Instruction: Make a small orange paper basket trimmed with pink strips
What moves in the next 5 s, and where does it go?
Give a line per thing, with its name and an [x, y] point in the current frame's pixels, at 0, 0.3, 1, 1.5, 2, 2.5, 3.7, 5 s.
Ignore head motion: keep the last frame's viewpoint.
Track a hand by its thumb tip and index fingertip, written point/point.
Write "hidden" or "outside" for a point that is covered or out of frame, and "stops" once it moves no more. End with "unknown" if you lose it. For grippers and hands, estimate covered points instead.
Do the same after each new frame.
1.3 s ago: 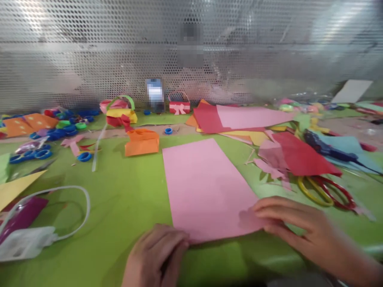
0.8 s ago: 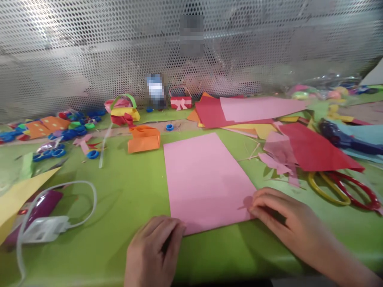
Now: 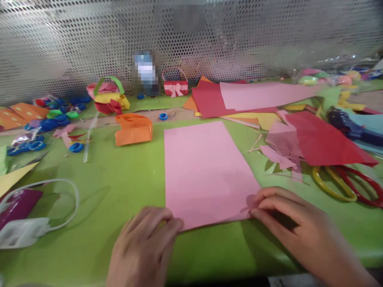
left hand: [173, 230]/[181, 228] [181, 231]/[188, 223] [189, 212]/[189, 226] [187, 211]/[187, 223] [191, 214]/[184, 232] [191, 213]/[185, 228] [200, 227]/[227, 219] [241, 281]/[218, 217]
right hand: [254, 208]/[258, 217] [261, 217]/[249, 216] [253, 208]/[254, 215] [253, 207]/[255, 215] [253, 206]/[256, 213] [252, 202]/[260, 216] [298, 207]/[292, 207] [274, 229]/[266, 213]

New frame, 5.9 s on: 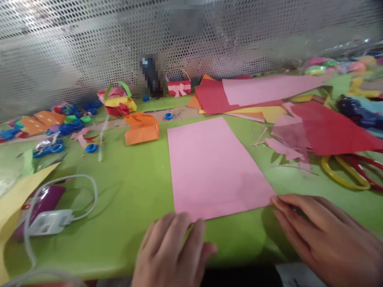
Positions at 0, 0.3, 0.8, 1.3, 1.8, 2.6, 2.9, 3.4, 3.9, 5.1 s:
large pink paper sheet: [212, 167] [209, 164] [206, 165] [208, 163] [208, 162] [207, 162] [205, 160] [205, 160] [208, 164] [204, 165]
left hand: [222, 244]/[214, 214] [219, 248]/[214, 207] [196, 223]/[199, 207] [187, 207]/[196, 209] [188, 199]/[183, 207] [199, 209]/[210, 199] [198, 220]/[211, 198] [223, 245]/[215, 199] [193, 254]/[176, 207] [187, 206]/[192, 212]
right hand: [284, 218]/[275, 207] [286, 214]/[273, 202] [292, 207]/[265, 200] [263, 200]/[254, 205] [257, 191]/[260, 199] [257, 210]/[237, 204] [242, 207]/[229, 207] [284, 217]/[251, 197] [245, 225]/[231, 200] [273, 208]/[250, 202]

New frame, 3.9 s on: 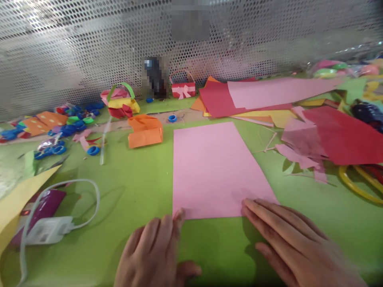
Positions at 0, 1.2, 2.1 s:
left hand: [201, 271]/[181, 216] [195, 217]/[200, 223] [187, 202]/[197, 210]
right hand: [258, 240]/[242, 210] [293, 225]/[263, 214] [266, 197]/[255, 199]

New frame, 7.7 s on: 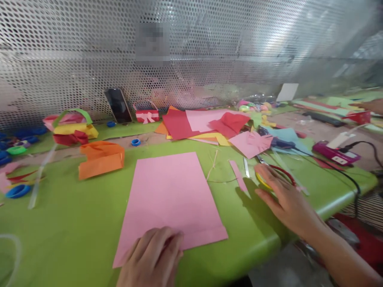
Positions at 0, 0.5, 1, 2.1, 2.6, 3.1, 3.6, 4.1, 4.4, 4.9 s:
thin metal knife blade: [247, 167] [247, 167] [250, 176] hidden hidden hidden [247, 250] [252, 256] [250, 256] [249, 261]
right hand: [256, 187]/[253, 165] [258, 198]/[252, 174] [259, 210]/[250, 182] unknown

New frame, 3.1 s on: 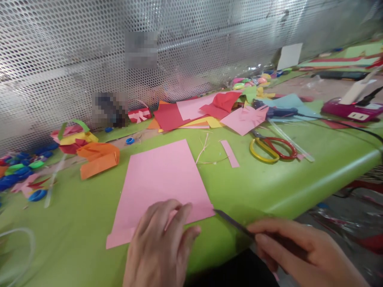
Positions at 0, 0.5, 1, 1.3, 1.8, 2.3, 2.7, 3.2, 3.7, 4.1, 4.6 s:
large pink paper sheet: [160, 187] [170, 190] [172, 190] [172, 190] [173, 189] [175, 188] [177, 187] [179, 186] [191, 190] [191, 190] [195, 186]
thin metal knife blade: hidden [237, 228] [241, 233] [240, 233] [238, 238] [231, 241] [233, 241] [213, 245] [234, 237] [226, 245] [225, 245]
left hand: [195, 229]/[193, 210] [184, 232]/[195, 223] [200, 253]/[206, 229] [208, 266]/[210, 229] [209, 261]/[210, 229] [190, 270]/[191, 233] [185, 285]/[179, 234] [190, 282]/[183, 235] [218, 277]/[210, 231] [219, 276]/[211, 231] [178, 282]/[182, 250]

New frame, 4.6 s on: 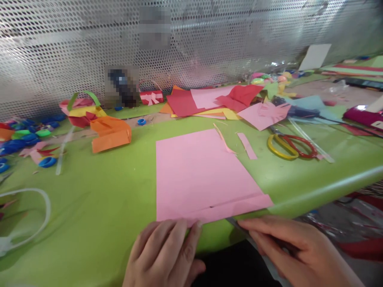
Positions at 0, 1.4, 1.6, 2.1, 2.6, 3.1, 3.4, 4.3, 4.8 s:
large pink paper sheet: [200, 174] [201, 181] [201, 182] [198, 184] [195, 185] [195, 186] [193, 181] [192, 181] hidden
thin metal knife blade: [238, 226] [196, 242] [189, 243] [182, 243] [174, 244] [166, 244] [162, 243] [163, 248] [213, 142]
left hand: [193, 253]/[197, 226] [178, 261]/[179, 235] [171, 265]/[174, 237] [165, 271]/[166, 239] [158, 270]/[165, 237] [167, 275]/[160, 236] [166, 275]/[158, 229] outside/[159, 229] unknown
right hand: [250, 231]/[233, 225] [215, 250]/[199, 251] [206, 251]/[190, 252] unknown

